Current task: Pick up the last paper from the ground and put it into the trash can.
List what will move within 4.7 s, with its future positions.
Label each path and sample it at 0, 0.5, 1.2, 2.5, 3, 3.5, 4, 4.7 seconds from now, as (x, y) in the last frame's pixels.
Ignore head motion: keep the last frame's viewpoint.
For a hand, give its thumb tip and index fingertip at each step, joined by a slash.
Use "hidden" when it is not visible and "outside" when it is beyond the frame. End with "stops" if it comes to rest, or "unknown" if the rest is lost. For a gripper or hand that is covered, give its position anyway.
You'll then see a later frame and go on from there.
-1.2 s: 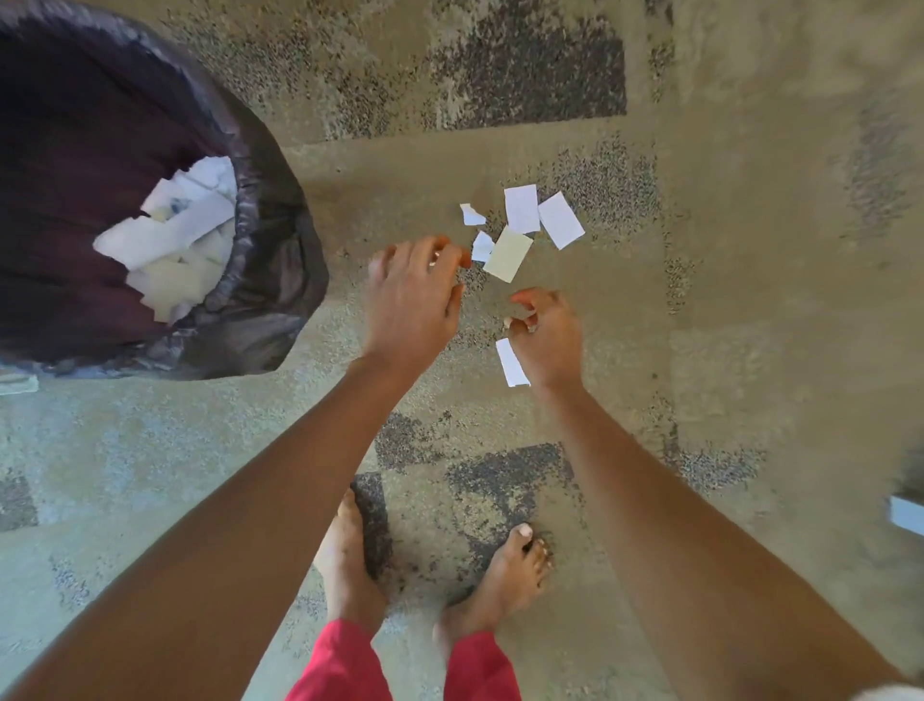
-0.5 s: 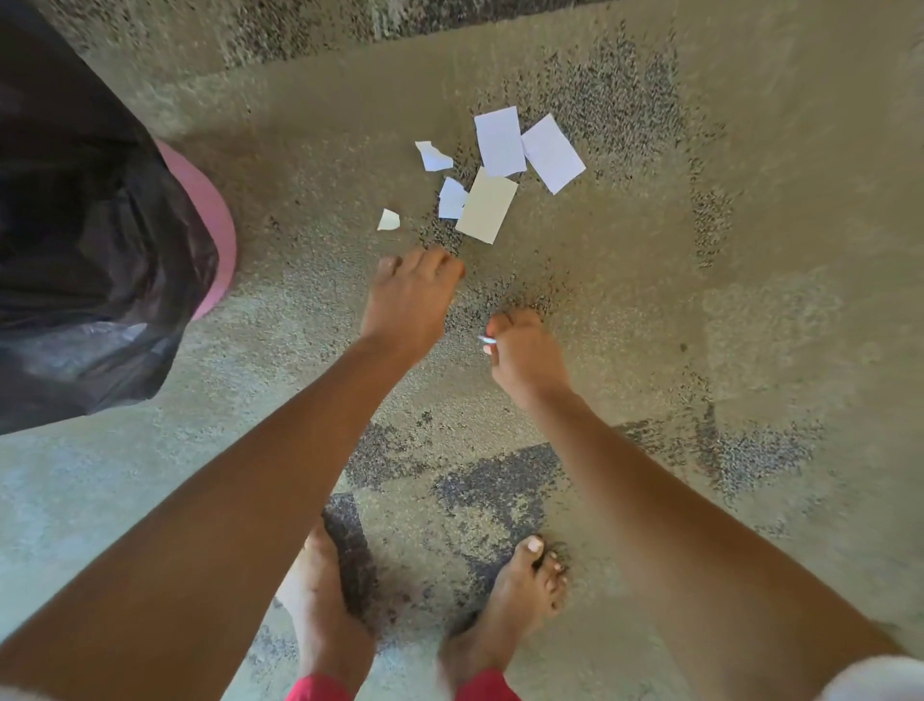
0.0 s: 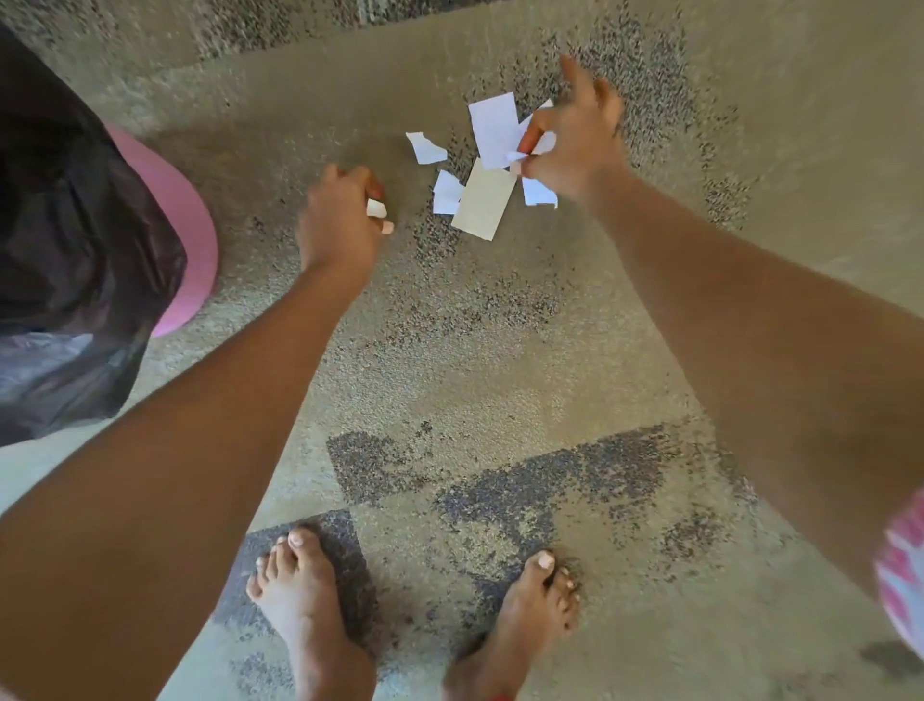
bunch of white and cream paper cards: (501, 156) (462, 212) (476, 295) (479, 352) (455, 391) (486, 365) (447, 342) outside
torn white paper scrap: (426, 149) (425, 152) (399, 298) (399, 298) (399, 298) (415, 309) (358, 359) outside
torn white paper scrap: (448, 194) (441, 205) (427, 237) hidden hidden hidden hidden hidden
left hand: (380, 226)/(377, 198) (428, 213)/(436, 166) (402, 222)/(412, 211) (366, 395)/(376, 388) (377, 342)/(388, 285) (386, 307)/(398, 290) (368, 365)/(374, 357) unknown
right hand: (518, 173)/(520, 163) (459, 275)/(459, 180) (487, 298)/(472, 272) (484, 363)/(478, 333) (461, 391)/(454, 368) (491, 367)/(486, 345) (450, 354)/(440, 324) outside

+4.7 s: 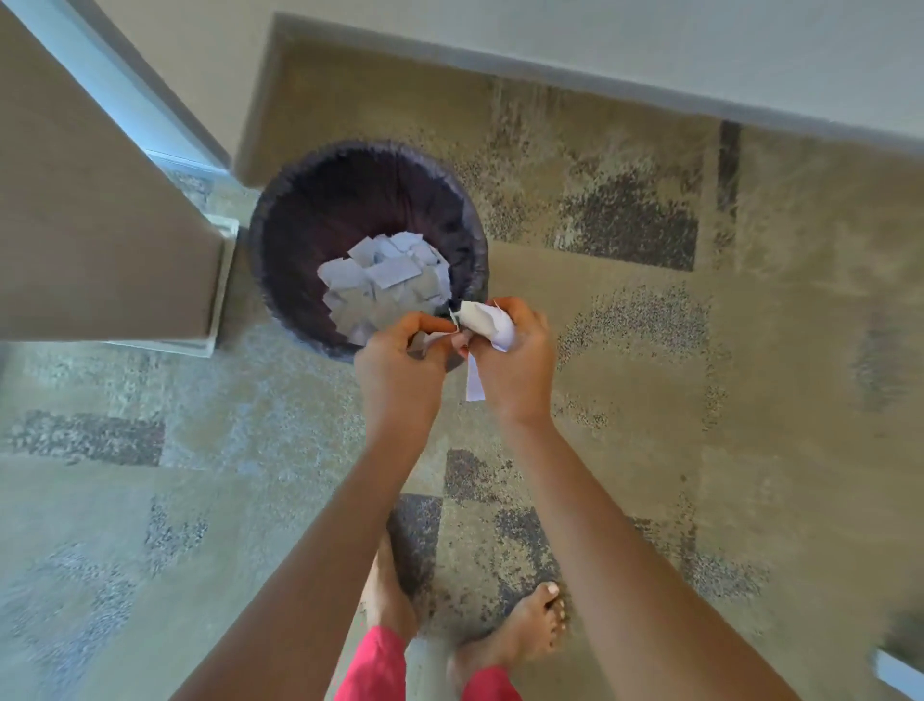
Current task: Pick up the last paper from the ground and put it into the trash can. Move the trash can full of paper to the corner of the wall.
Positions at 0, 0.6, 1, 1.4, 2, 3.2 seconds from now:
pink trash can with black liner: (370, 253) (370, 253) (370, 253) (394, 301) (390, 264) (332, 61)
bunch of white and cream paper cards: (485, 327) (386, 276) (351, 266) hidden hidden hidden
torn white paper scrap: (430, 341) (349, 295) hidden hidden hidden hidden
left hand: (450, 331)/(446, 330) (348, 299)/(359, 270) (311, 293)/(325, 260) (279, 293)/(270, 294) (255, 212)/(259, 220) (218, 4)/outside
right hand: (458, 333)/(476, 307) (379, 293)/(419, 251) (437, 296)/(439, 278) (483, 267)/(486, 263) (482, 185)/(468, 181) outside

